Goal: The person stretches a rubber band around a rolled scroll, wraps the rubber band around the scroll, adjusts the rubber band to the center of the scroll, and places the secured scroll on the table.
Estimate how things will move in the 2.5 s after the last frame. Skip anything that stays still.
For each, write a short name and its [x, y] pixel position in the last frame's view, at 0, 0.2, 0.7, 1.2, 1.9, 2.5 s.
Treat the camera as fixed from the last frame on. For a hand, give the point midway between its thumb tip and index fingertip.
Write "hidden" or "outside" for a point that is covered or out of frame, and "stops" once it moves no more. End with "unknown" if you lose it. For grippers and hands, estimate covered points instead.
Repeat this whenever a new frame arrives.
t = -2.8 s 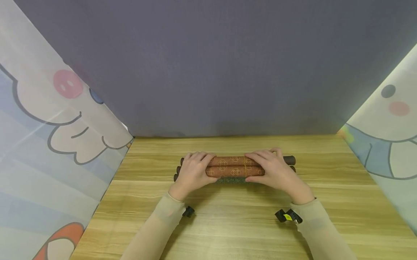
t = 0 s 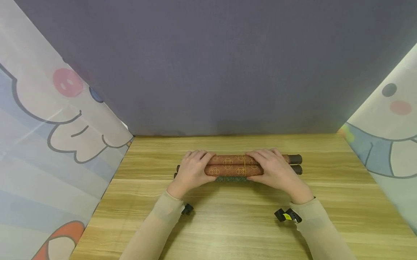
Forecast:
red-brown rolled scroll with rubber band: [238, 165] [239, 166] [240, 171] [239, 169] [231, 161] [227, 153]
left hand: [215, 168] [216, 169] [221, 172] [220, 172] [206, 164] [204, 155]
right hand: [248, 169] [247, 169] [236, 174] [235, 174] [252, 165] [263, 154]

